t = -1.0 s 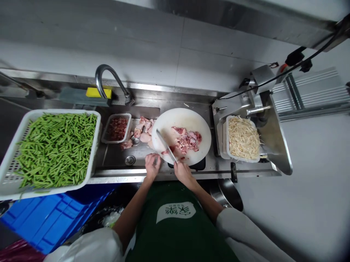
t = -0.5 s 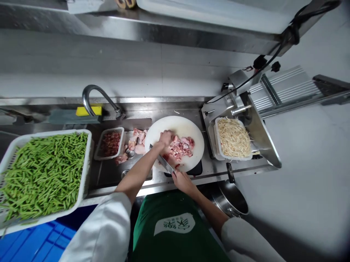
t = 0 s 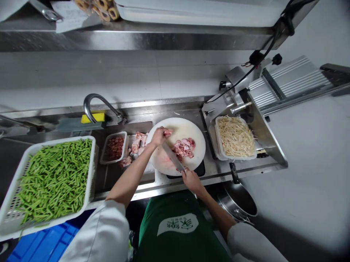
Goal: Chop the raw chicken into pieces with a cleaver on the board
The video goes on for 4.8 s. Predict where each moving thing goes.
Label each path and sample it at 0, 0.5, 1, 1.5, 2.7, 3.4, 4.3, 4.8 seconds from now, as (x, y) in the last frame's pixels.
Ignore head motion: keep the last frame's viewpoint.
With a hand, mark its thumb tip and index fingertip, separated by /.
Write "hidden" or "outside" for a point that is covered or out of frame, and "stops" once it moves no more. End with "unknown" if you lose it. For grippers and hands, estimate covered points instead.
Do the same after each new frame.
steel cleaver: (172, 156) (172, 153) (169, 137) (163, 150) (166, 141) (161, 148) (157, 151) (165, 164)
pink raw chicken chunk: (168, 149) (165, 158) (161, 158) (159, 159) (166, 160) (160, 163) (160, 164) hidden
right hand: (183, 172)/(184, 173) (182, 172)/(184, 171) (171, 166)/(173, 166) (171, 167)/(172, 168) (175, 165)/(178, 163) (171, 166)/(174, 165) (167, 164)/(169, 166) (175, 177)/(175, 179)

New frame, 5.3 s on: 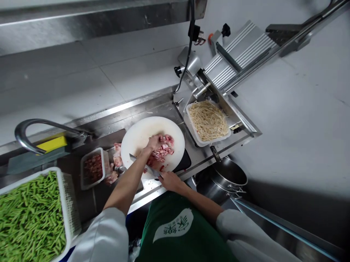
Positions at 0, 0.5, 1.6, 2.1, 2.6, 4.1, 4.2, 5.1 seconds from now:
steel cleaver: (147, 167) (153, 160) (152, 160) (132, 160) (145, 166) (154, 176) (154, 175) (140, 154)
pale raw chicken chunk: (162, 139) (140, 162) (143, 167) (137, 169) (137, 169) hidden hidden hidden
red raw chicken chunk: (170, 140) (170, 140) (170, 140) (170, 140) (170, 140) (169, 140) (169, 140) (138, 172)
left hand: (166, 137)/(163, 138) (139, 161)/(134, 164) (142, 167)/(144, 166) (129, 176)/(131, 175) (123, 177)/(125, 176) (172, 139)/(168, 140) (171, 139)/(167, 140) (137, 172)/(137, 174)
right hand: (159, 177)/(162, 177) (165, 172)/(167, 172) (165, 172)/(169, 172) (144, 169)/(148, 167) (159, 177)/(163, 175) (163, 182)/(165, 180) (162, 180)/(164, 179) (155, 167)/(158, 162)

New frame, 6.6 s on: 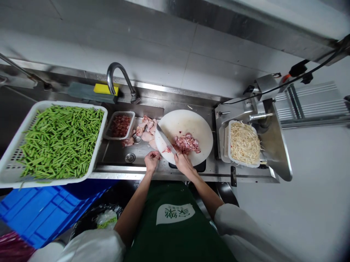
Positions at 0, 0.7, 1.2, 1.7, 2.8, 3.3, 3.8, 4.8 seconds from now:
steel cleaver: (166, 140) (173, 137) (170, 145) hidden (198, 144) (138, 129) (156, 135) (186, 145)
pile of chopped chicken: (187, 143) (187, 143) (187, 143) (182, 145) (190, 139) (133, 120) (121, 125) (121, 125)
red raw chicken chunk: (154, 155) (164, 151) (167, 148) hidden hidden hidden hidden hidden
left hand: (159, 153)/(158, 153) (164, 151)/(166, 151) (170, 149)/(171, 148) (173, 144)/(172, 138) (200, 143)/(199, 135) (135, 117)/(130, 111) (149, 127)/(153, 125) (188, 147)/(187, 139)

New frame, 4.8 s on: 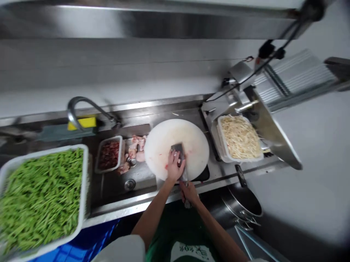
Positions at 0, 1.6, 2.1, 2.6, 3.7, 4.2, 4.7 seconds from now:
steel cleaver: (179, 159) hidden hidden (197, 155) (191, 153) (193, 151) (194, 148)
raw chicken leg with skin: (141, 156) (141, 156) (141, 156) (141, 156) hidden (129, 176) (174, 154)

